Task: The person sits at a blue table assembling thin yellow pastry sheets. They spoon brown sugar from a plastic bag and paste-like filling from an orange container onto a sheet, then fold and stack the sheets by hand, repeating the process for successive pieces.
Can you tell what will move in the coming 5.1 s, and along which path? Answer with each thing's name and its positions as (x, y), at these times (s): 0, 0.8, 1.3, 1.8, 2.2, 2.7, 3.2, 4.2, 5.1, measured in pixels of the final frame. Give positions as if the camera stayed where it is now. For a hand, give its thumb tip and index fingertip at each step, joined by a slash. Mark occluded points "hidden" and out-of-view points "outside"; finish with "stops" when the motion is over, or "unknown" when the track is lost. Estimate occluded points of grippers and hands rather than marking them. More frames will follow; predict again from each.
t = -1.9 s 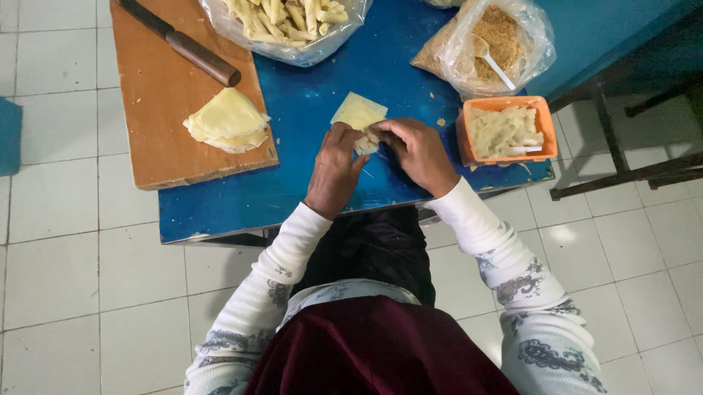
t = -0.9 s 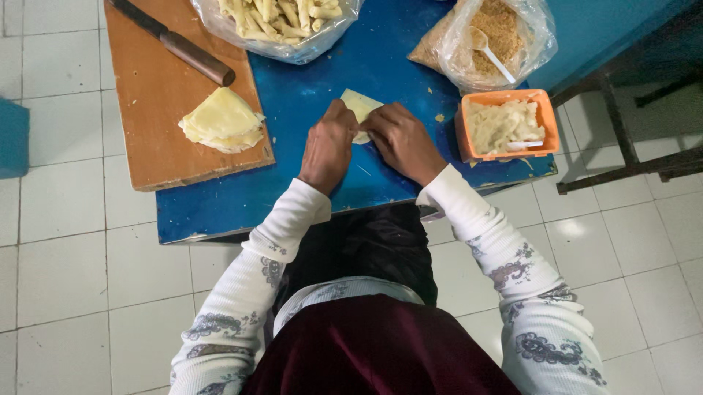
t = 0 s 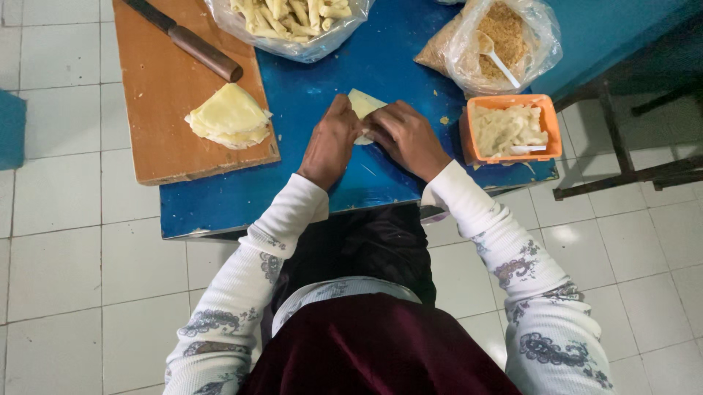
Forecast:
white plastic spoon: (499, 61) (499, 61) (499, 61) (494, 59) (491, 57) (512, 66) (514, 75) (382, 169) (493, 67)
thin yellow pastry sheet: (362, 125) (362, 108) (364, 79) hidden hidden hidden hidden hidden hidden
thin yellow pastry sheet: hidden hidden (370, 116) (370, 116) (386, 103) (362, 160) (355, 162) stops
left hand: (363, 126)/(354, 128) (345, 159)/(352, 136) (348, 146)/(350, 128) (349, 116)/(340, 109) (378, 98)/(371, 95) (337, 157)/(336, 159) (342, 170)/(331, 151) (334, 185)/(326, 164) (342, 177)/(339, 179)
right hand: (368, 134)/(370, 125) (380, 111)/(348, 84) (360, 81)/(351, 39) outside (503, 66)/(510, 62) (534, 68)/(530, 73) (537, 81)/(534, 77) (410, 168)/(405, 164) (448, 117)/(442, 111)

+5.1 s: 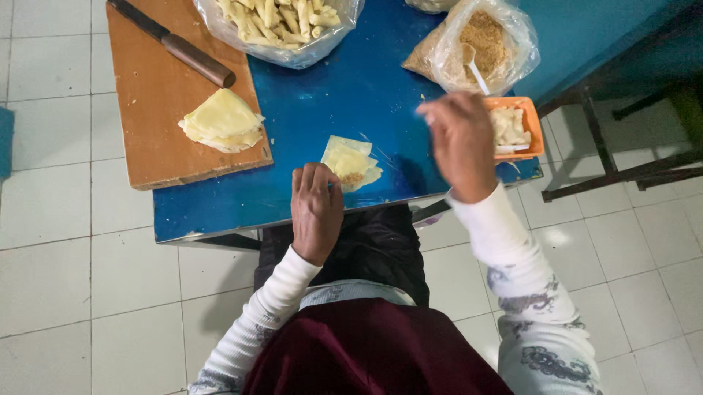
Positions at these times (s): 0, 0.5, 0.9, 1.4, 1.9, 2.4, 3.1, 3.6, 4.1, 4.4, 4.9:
thin yellow pastry sheet: (348, 166) (350, 168) (352, 167) (351, 168) (353, 169) (353, 171) (350, 171) (346, 171) (349, 152) (349, 150) hidden
left hand: (334, 181)/(332, 182) (336, 177)/(336, 179) (340, 174)/(340, 173) (354, 194)/(348, 177) (340, 170)/(344, 170) (344, 174)/(348, 173) (342, 174)/(343, 169) (342, 179)/(339, 166) (334, 183)/(335, 168) stops
right hand: (436, 121)/(430, 115) (374, 176)/(380, 167) (373, 175)/(368, 165) (368, 180)/(368, 174) (361, 173)/(357, 165) (358, 180)/(358, 171) (357, 174)/(358, 165) (362, 178)/(356, 164) (363, 151)/(336, 126) (352, 152)/(334, 119) (478, 2)/(474, 5)

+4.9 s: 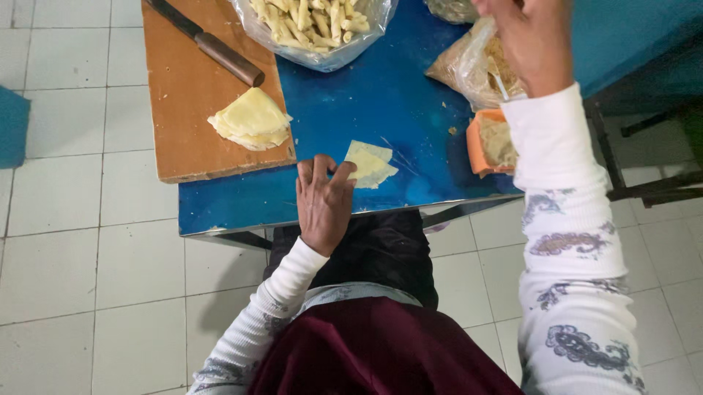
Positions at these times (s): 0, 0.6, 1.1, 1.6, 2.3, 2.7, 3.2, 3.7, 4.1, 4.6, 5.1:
white plastic spoon: (498, 79) (493, 76) (505, 90) (509, 86) (376, 175) (381, 174) (512, 73) (431, 117) stops
left hand: (352, 184)/(351, 169) (348, 184)/(338, 178) (345, 181)/(343, 177) (350, 183)/(343, 173) (340, 182)/(328, 163) (339, 182)/(331, 162) (349, 180)/(342, 160) (360, 193)/(354, 166) (366, 196)/(366, 168) (362, 201)/(355, 176) (351, 171)/(352, 171)
right hand: (503, 15)/(498, 18) (509, 90)/(514, 91) (522, 99)/(523, 101) (532, 103)/(531, 103) (406, 180)/(408, 177) (419, 184)/(416, 179) (530, 92)/(533, 90) (387, 177)/(393, 162) (382, 174)/(387, 169) (374, 184)/(374, 177) (370, 177)/(363, 167)

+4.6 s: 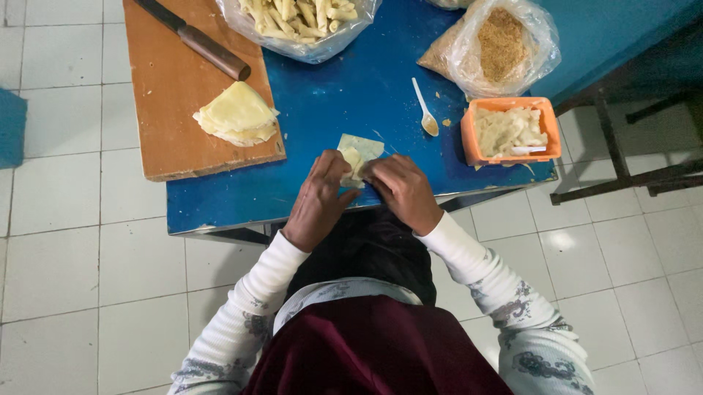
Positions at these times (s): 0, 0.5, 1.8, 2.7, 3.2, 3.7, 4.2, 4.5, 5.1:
white plastic spoon: (425, 109) (425, 109) (425, 109) (425, 109) (425, 109) (425, 109) (428, 108) (482, 58) (520, 67)
thin yellow pastry sheet: (356, 167) (356, 168) (356, 189) (355, 175) (366, 108) hidden hidden hidden hidden
thin yellow pastry sheet: (361, 150) (361, 150) (361, 150) (361, 150) (361, 150) (383, 146) (364, 162) stops
left hand: (356, 195)/(349, 170) (345, 165)/(346, 165) (352, 197)/(350, 189) (343, 165)/(332, 155) (344, 159)/(338, 157) (378, 150)/(370, 145) (348, 163)/(346, 145) (347, 164)/(345, 146) (339, 169)/(340, 148)
right hand: (369, 178)/(368, 171) (364, 170)/(356, 161) (362, 192)/(365, 186) (388, 182)/(358, 154) (379, 110)/(373, 85) (427, 80)/(428, 76) (417, 92)/(419, 73) (490, 42)/(489, 32) (533, 75)/(532, 70)

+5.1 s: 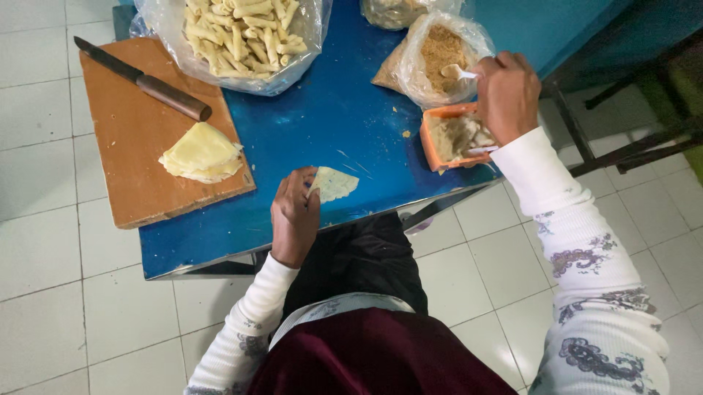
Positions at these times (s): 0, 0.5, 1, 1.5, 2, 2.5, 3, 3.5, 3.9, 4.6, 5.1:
white plastic spoon: (467, 75) (470, 78) (358, 164) (344, 183) (383, 138) (441, 84) stops
left hand: (314, 191)/(312, 170) (315, 195)/(305, 167) (313, 199)/(295, 168) (317, 194)/(299, 167) (319, 193)/(305, 165) (331, 208)/(317, 181) (326, 199)/(323, 186) (320, 197)/(324, 190) (327, 201)/(322, 188) (329, 204)/(330, 198) (325, 195)/(327, 193)
right hand: (483, 79)/(481, 75) (486, 80)/(486, 74) (379, 159)/(375, 155) (367, 178)/(368, 173) (413, 144)/(411, 139) (396, 140)/(389, 128) (354, 182)/(352, 173) (347, 203)/(337, 186) (339, 186)/(336, 181) (343, 204)/(340, 194) (341, 199)/(340, 189)

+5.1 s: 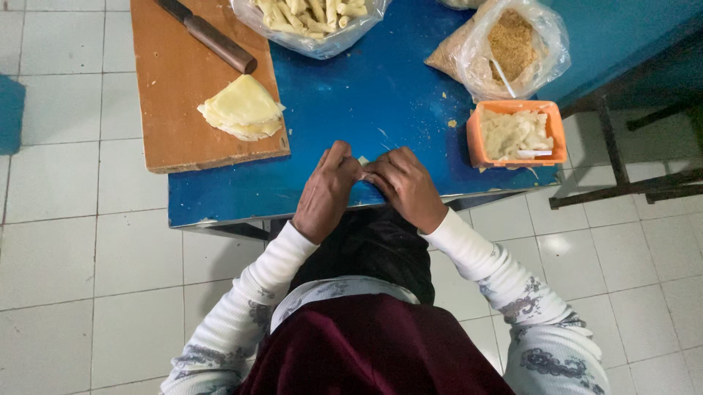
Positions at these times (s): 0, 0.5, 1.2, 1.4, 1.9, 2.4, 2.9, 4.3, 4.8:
thin yellow pastry sheet: (361, 168) (360, 168) (356, 146) hidden hidden hidden hidden hidden hidden
small stack of yellow pastry sheets: (242, 106) (242, 106) (242, 106) (242, 106) (247, 107) (437, 126) (407, 144) (423, 101) (354, 142)
left hand: (353, 174)/(356, 171) (356, 173)/(356, 162) (289, 149)/(285, 138) (232, 114)/(208, 85) (241, 129)/(225, 97) (259, 133)/(242, 102) (324, 168)/(321, 142) (339, 152)/(332, 125) (326, 142)/(346, 122)
right hand: (368, 180)/(369, 170) (378, 182)/(364, 158) (363, 141)/(360, 131) (351, 15)/outside (266, 109)/(262, 77) (431, 135)/(433, 120) (431, 129)/(430, 121) (430, 93)/(431, 82) (356, 159)/(360, 144)

